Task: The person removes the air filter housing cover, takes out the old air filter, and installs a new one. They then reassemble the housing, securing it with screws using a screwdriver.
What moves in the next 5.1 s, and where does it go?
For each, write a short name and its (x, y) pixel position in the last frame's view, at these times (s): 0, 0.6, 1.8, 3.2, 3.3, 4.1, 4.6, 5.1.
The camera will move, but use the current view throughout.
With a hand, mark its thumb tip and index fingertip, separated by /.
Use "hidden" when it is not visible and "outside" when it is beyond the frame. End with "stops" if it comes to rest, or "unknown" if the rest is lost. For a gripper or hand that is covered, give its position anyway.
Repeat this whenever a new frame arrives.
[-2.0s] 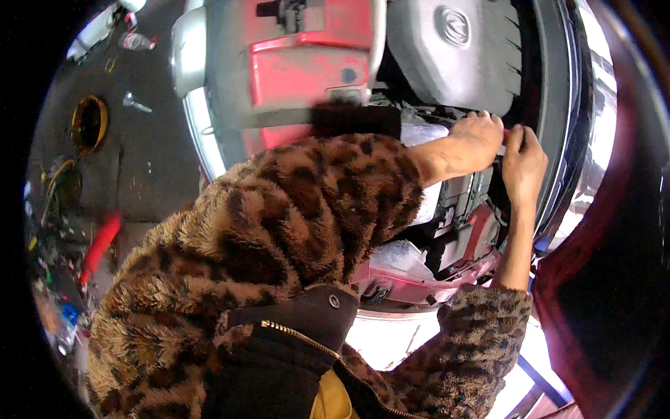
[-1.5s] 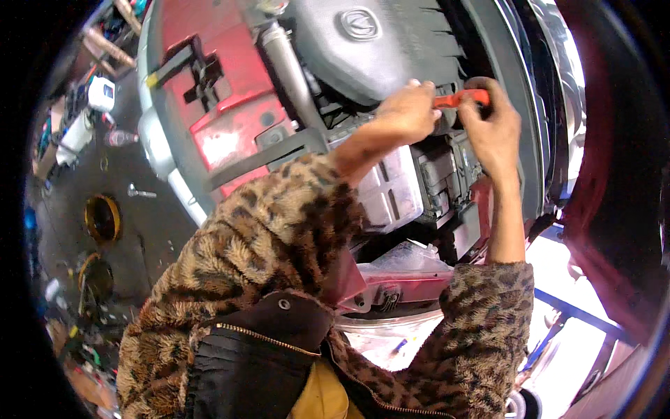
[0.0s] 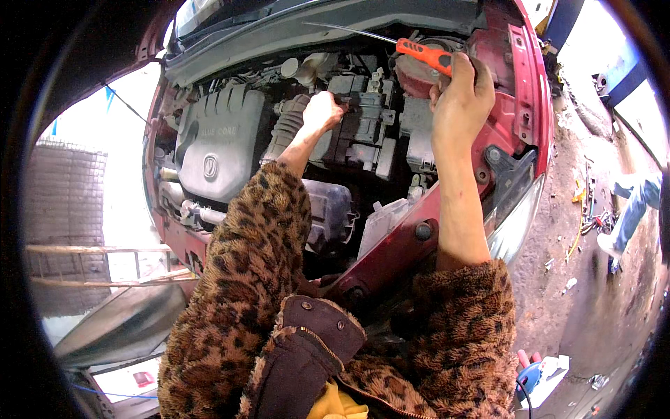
orange-handled screwdriver: (408, 47) (396, 56) (355, 113) (331, 176) (328, 181) (328, 194) (319, 203) (317, 217)
small metal screw: hidden (309, 105) (274, 175) hidden hidden hidden hidden hidden
left hand: (348, 107)/(331, 107) (302, 97)/(308, 100) (266, 170)/(273, 172) (361, 214)/(358, 205) (361, 213)/(359, 204) (361, 205)/(358, 203) stops
right hand: (460, 55)/(451, 60) (451, 55)/(439, 58) (391, 70)/(383, 76) (313, 140)/(332, 130) (306, 151)/(327, 140) (323, 202)/(331, 186) (317, 212)/(319, 191) (319, 221)/(320, 204)

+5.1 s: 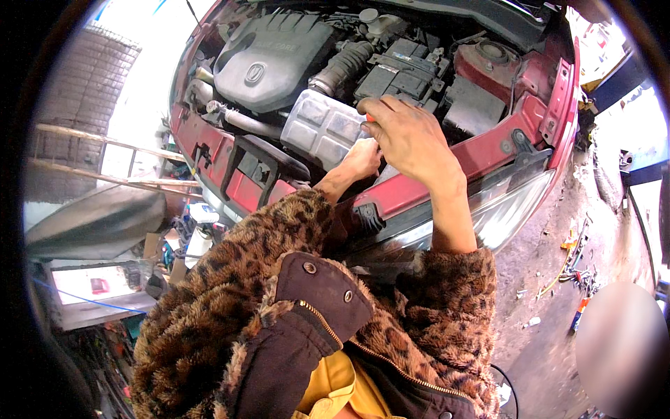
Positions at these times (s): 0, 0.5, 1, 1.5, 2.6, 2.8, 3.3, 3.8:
orange-handled screwdriver: (370, 119) hidden hidden hidden (392, 126) (390, 123) (385, 118) hidden
left hand: (386, 146)/(387, 146) (377, 138)/(377, 140) (391, 133)/(387, 116) (392, 129)/(389, 116) (407, 131)/(404, 120) (404, 130)/(401, 118) (399, 132)/(396, 121) (396, 132)/(392, 119)
right hand: (371, 122)/(377, 110) (351, 125)/(348, 108) (352, 112)/(365, 110) (360, 118)/(381, 120) (374, 114)/(400, 114) (373, 117)/(390, 107) (370, 122)/(386, 113) (368, 128)/(383, 122)

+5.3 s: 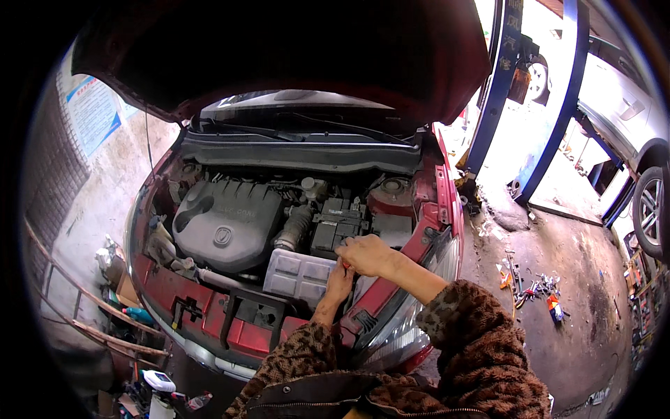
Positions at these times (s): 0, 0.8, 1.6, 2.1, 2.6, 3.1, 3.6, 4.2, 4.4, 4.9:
orange-handled screwdriver: (345, 263) (347, 256) (341, 262) (338, 255) (336, 257) (340, 253) (339, 252) (406, 204) (406, 203) (392, 211)
left hand: (354, 265)/(346, 253) (356, 260)/(350, 254) (352, 264)/(347, 256) (350, 260)/(338, 246) (341, 242)/(343, 256) (351, 245)/(348, 258) (353, 254)/(351, 256) (343, 221)/(332, 217) (344, 224)/(330, 223) (325, 223)/(327, 226)
right hand: (343, 262)/(352, 258) (352, 251)/(357, 244) (346, 261)/(346, 252) (339, 263)/(346, 249) (394, 308)/(396, 299) (391, 314)/(392, 304) (362, 265)/(368, 241) (419, 199)/(422, 197) (416, 199)/(419, 197) (412, 197)/(411, 196)

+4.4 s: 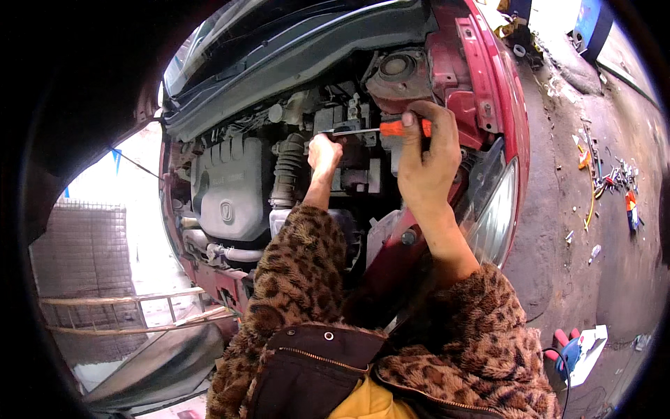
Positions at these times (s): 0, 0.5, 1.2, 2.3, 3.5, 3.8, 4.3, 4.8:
orange-handled screwdriver: (388, 129) (369, 147) (361, 159) (349, 166) (350, 175) (343, 183) (312, 233) (310, 273)
small metal screw: hidden (303, 181) (280, 216) (286, 219) (294, 234) (299, 242) hidden hidden
left hand: (345, 139)/(329, 142) (294, 176)/(301, 175) (268, 219)/(275, 215) (279, 221)/(284, 218) (285, 231)/(298, 238) (292, 241)/(301, 245) (306, 241)/(311, 241) (328, 263)/(333, 257)
right hand: (410, 114)/(417, 105) (400, 109)/(402, 104) (394, 113)/(389, 112) (373, 123)/(374, 118) (363, 134)/(367, 139) (351, 140)/(355, 139) (313, 214)/(313, 200) (299, 264)/(299, 254)

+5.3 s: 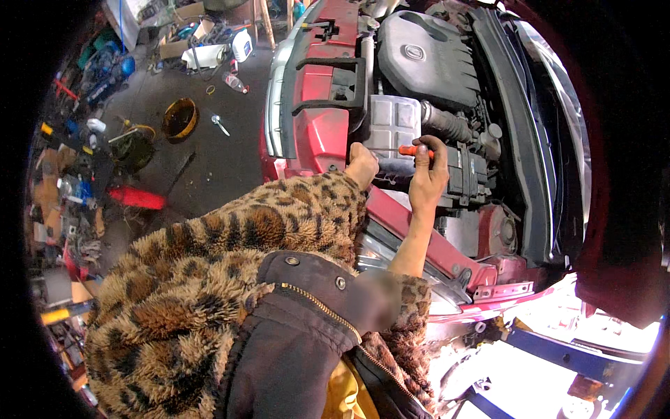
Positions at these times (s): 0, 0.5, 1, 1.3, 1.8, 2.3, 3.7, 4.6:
orange-handled screwdriver: (405, 150) (393, 143) (394, 144) (399, 146) (397, 151) (395, 155) (379, 136) hidden
left hand: (355, 142)/(358, 145) (355, 147)/(359, 150) (359, 143)/(370, 155) (366, 148)/(371, 156) (369, 154)/(371, 162) (374, 155)/(375, 158) (369, 150)/(379, 155) (388, 134)/(389, 124)
right hand: (422, 144)/(423, 140) (406, 136)/(406, 132) (410, 136)/(410, 134) (414, 138)/(416, 135) (414, 152)/(413, 149) (412, 157)/(411, 152) (388, 128)/(395, 124) (368, 120)/(375, 123)

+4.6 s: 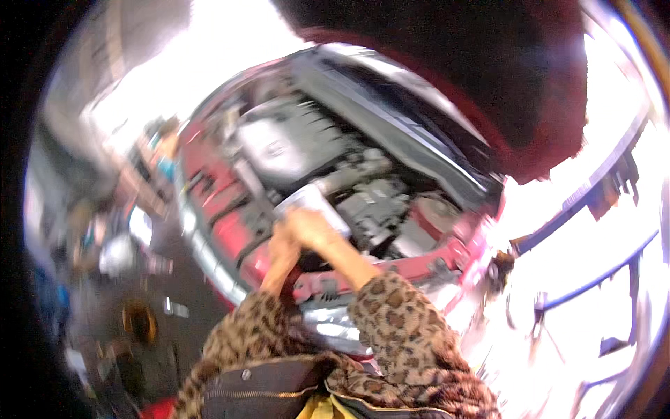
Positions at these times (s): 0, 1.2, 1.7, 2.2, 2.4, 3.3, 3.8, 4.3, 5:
right hand: (294, 230)/(299, 228) (301, 216)/(305, 217) (301, 219)/(304, 216) (306, 221)/(307, 219) (301, 217)/(307, 216) (308, 220)/(319, 219) (303, 223)/(312, 222) (302, 218)/(305, 216) (302, 218)/(305, 217)

